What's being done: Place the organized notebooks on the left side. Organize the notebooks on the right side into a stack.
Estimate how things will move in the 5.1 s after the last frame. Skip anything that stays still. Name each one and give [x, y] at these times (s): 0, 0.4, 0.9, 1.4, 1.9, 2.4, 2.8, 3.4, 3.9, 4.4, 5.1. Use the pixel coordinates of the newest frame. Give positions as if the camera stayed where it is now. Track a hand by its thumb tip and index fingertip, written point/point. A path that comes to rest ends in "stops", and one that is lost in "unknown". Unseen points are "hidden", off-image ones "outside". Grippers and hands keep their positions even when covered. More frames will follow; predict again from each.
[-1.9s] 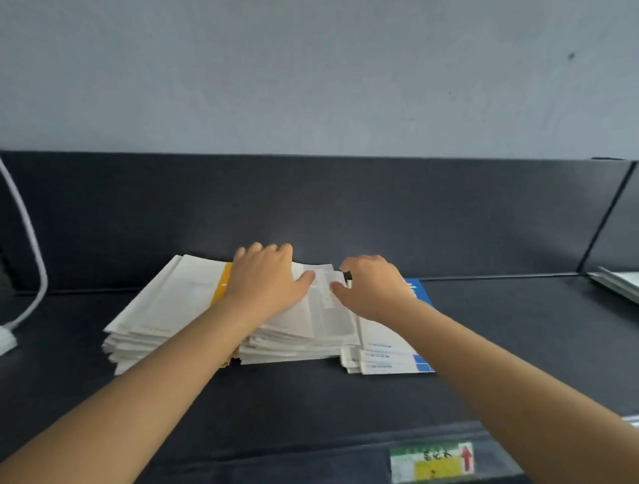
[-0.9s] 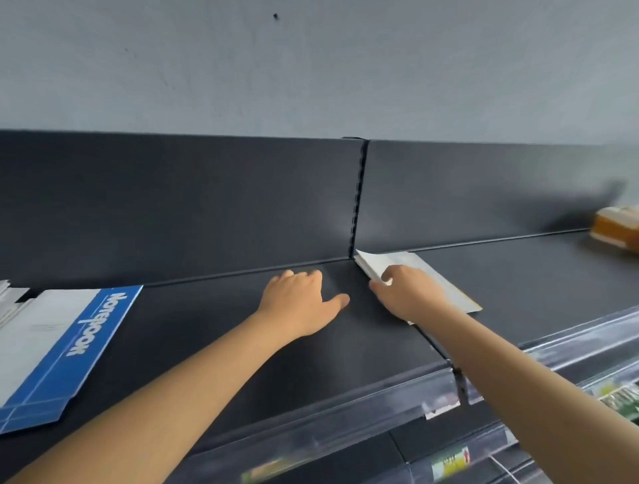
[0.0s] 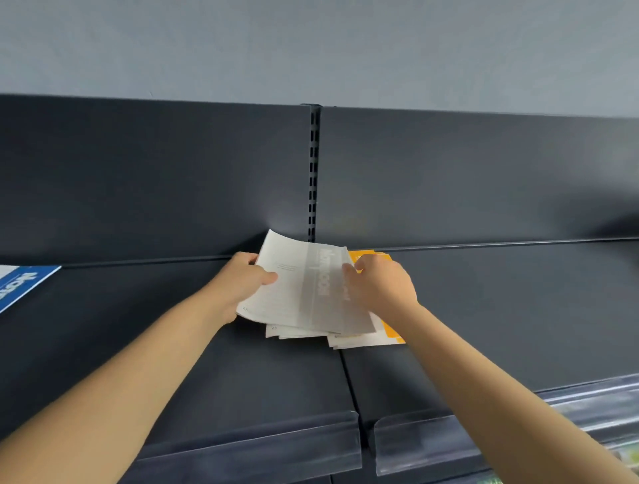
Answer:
thin bunch of gray notebooks: [308, 286] [297, 289] [297, 273] [66, 310] outside outside outside outside hidden hidden hidden
thin bunch of yellow notebooks: [381, 329] [381, 329] [381, 329] [381, 329] [381, 329] [381, 329] [381, 329] [381, 329] [381, 329] [355, 298] [375, 285]
left hand: [277, 278]/[270, 264] [264, 276]/[273, 270] [290, 274]/[295, 265] [93, 308]/[109, 287] outside outside outside outside [223, 298]/[208, 275] [329, 282]/[303, 267] [336, 254]/[344, 248]
right hand: [352, 266]/[364, 285] [341, 267]/[355, 284] [317, 266]/[329, 244] [154, 284]/[172, 262] outside outside outside [33, 303]/[90, 278] [258, 302]/[287, 286] [370, 285]/[399, 296] [386, 247]/[404, 273]

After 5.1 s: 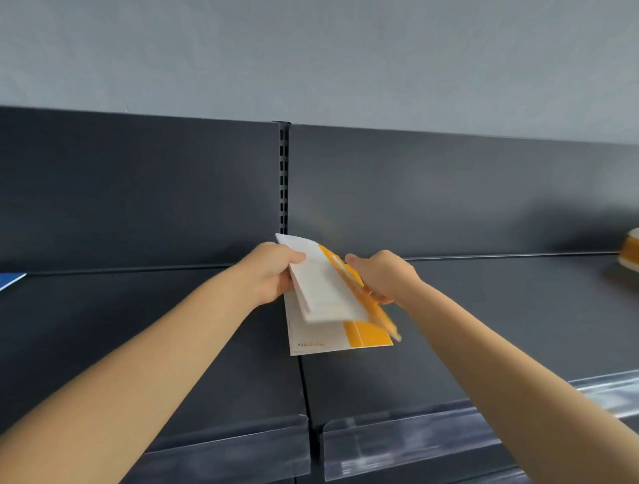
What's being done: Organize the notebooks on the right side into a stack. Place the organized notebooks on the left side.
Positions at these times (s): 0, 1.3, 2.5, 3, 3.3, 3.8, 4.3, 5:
thin bunch of yellow notebooks: [334, 292] [307, 295] [55, 321] outside outside outside outside outside
stack of blue notebooks: [9, 280] [9, 280] [9, 280] [9, 280] [9, 280] [9, 280] [9, 280] outside
left hand: [301, 263]/[309, 258] [302, 259]/[297, 251] [24, 307]/[44, 297] outside outside outside outside outside
right hand: [351, 257]/[367, 281] [311, 276]/[334, 288] [68, 293]/[105, 280] outside outside outside outside outside

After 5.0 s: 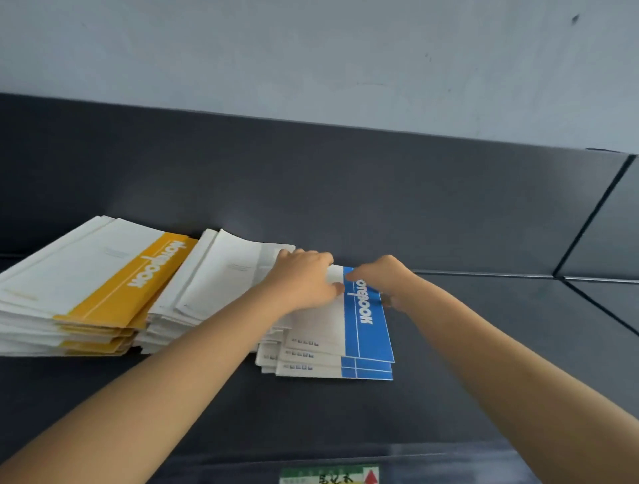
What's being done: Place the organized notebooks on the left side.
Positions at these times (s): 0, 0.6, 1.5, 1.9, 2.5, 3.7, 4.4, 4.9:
stack of blue notebooks: [334, 321] [322, 317] [384, 240] [385, 254] [379, 251] [441, 261] [433, 248] [443, 294]
left hand: [345, 280]/[329, 263] [334, 275]/[315, 272] [361, 223]/[354, 201] [381, 256]/[364, 236] [361, 267]/[347, 247] [402, 269]/[415, 229] [412, 286]/[400, 248] [421, 315]/[429, 308]
right hand: [345, 278]/[356, 280] [339, 276]/[343, 279] [404, 212]/[411, 202] [390, 244]/[394, 235] [373, 263]/[378, 248] [448, 253]/[473, 233] [439, 259]/[448, 241] [455, 289]/[454, 294]

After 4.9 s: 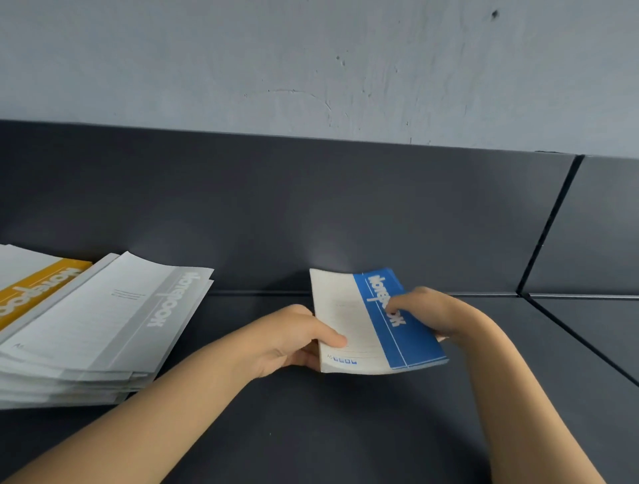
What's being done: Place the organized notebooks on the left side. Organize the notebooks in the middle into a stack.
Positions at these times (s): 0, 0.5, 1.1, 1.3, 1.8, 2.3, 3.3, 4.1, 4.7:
stack of blue notebooks: [371, 319] [386, 333] [387, 334] [387, 335] [396, 334] stops
stack of gray notebooks: [112, 321] [112, 321] [112, 321] [112, 321] [140, 324] [154, 321] [218, 321] [199, 284] [206, 274]
left hand: [338, 347]/[349, 338] [356, 351]/[357, 329] [371, 365]/[367, 322] [361, 342]/[351, 305] [128, 310]/[121, 273] [67, 325]/[55, 307] [148, 309]/[138, 301] [141, 303]/[159, 244] [145, 271]/[161, 224]
right hand: [388, 314]/[389, 319] [401, 323]/[411, 319] [403, 320]/[414, 326] [397, 296]/[415, 300] [186, 304]/[219, 316] [138, 303]/[168, 307] [193, 326]/[201, 317] [167, 271]/[189, 238] [159, 278]/[182, 246]

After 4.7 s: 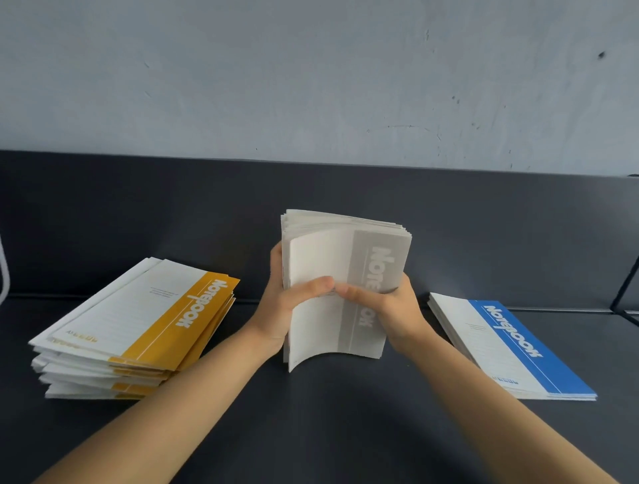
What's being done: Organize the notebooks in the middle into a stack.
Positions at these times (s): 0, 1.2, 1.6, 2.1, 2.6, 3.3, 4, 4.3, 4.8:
stack of gray notebooks: [341, 287] [347, 284] [372, 315] [400, 330] [405, 337] [411, 337] [417, 332] [411, 337] [418, 335]
left hand: [336, 287]/[312, 244] [336, 300]/[325, 266] [347, 299]/[352, 302] [374, 310]/[369, 317] [386, 300]/[364, 302] [392, 305]/[384, 302] [403, 299]/[401, 274] [395, 312]/[389, 288] [406, 308]/[396, 283]
right hand: [340, 292]/[343, 264] [350, 298]/[353, 277] [369, 306]/[377, 308] [388, 307]/[415, 320] [399, 308]/[433, 311] [402, 302]/[432, 307] [406, 285]/[431, 306] [407, 298]/[434, 310] [407, 296]/[434, 308]

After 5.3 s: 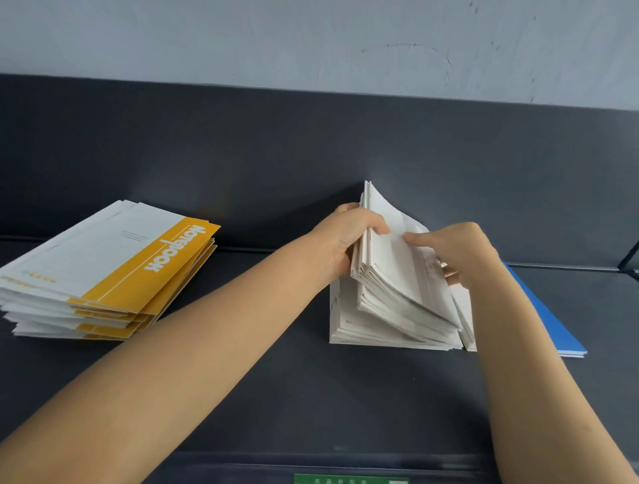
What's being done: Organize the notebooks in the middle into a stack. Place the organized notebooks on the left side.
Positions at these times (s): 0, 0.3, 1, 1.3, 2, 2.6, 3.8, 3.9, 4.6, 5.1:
thick bunch of gray notebooks: [401, 264] [341, 216] [268, 282] [272, 286] [275, 292] stops
thick stack of yellow notebooks: [112, 264] [112, 264] [112, 264] [112, 264] [112, 264] [141, 268] [178, 270] [188, 271] [197, 270] [191, 265]
left hand: [384, 237]/[376, 214] [309, 193]/[318, 201] [255, 269]/[247, 249] [258, 275]/[247, 248] [300, 273]/[281, 241] [180, 231]/[158, 204] [127, 253]/[134, 260] [138, 250]/[145, 258] [146, 246]/[159, 245] [154, 229]/[165, 234]
right hand: [402, 238]/[430, 252] [371, 193]/[359, 208] [273, 251]/[304, 226] [322, 265]/[343, 257] [324, 262]/[344, 264] [198, 252]/[230, 252] [132, 248]/[191, 237] [144, 247]/[194, 239] [155, 253]/[208, 238] [152, 240]/[216, 229]

